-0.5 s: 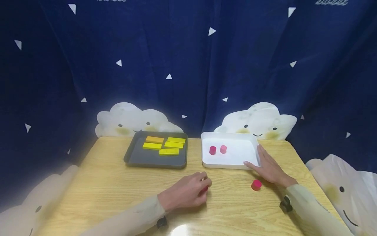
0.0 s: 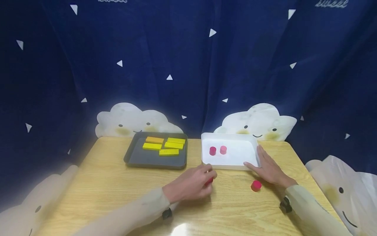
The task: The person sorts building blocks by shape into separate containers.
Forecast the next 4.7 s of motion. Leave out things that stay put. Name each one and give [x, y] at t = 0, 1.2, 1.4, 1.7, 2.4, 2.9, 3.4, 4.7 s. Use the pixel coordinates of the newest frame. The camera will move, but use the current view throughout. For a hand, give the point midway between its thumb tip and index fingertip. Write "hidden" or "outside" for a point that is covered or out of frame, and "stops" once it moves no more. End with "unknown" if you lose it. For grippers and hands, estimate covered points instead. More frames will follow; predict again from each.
red cylinder block: [209, 182] [235, 154] [237, 151] [239, 149] hidden hidden hidden [234, 150]
left hand: [214, 181] [237, 153] [239, 150] [241, 147] [239, 144] [238, 147] [238, 148] [234, 148]

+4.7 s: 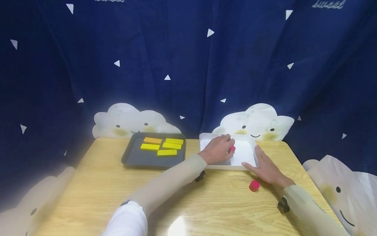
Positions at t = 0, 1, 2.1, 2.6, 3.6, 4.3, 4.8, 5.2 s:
left hand: [232, 148] [227, 170] [249, 185] [258, 190] [259, 188] [254, 193] [243, 198] [236, 197]

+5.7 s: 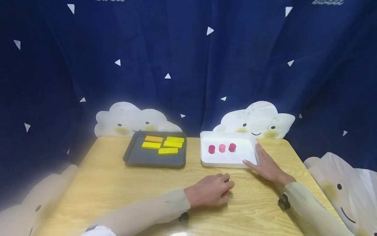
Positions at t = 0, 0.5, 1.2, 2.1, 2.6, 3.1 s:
red cylinder block: hidden [220, 173] [227, 150] hidden hidden hidden
left hand: [228, 191] [224, 173] [232, 149] [233, 149] [231, 151] [232, 152]

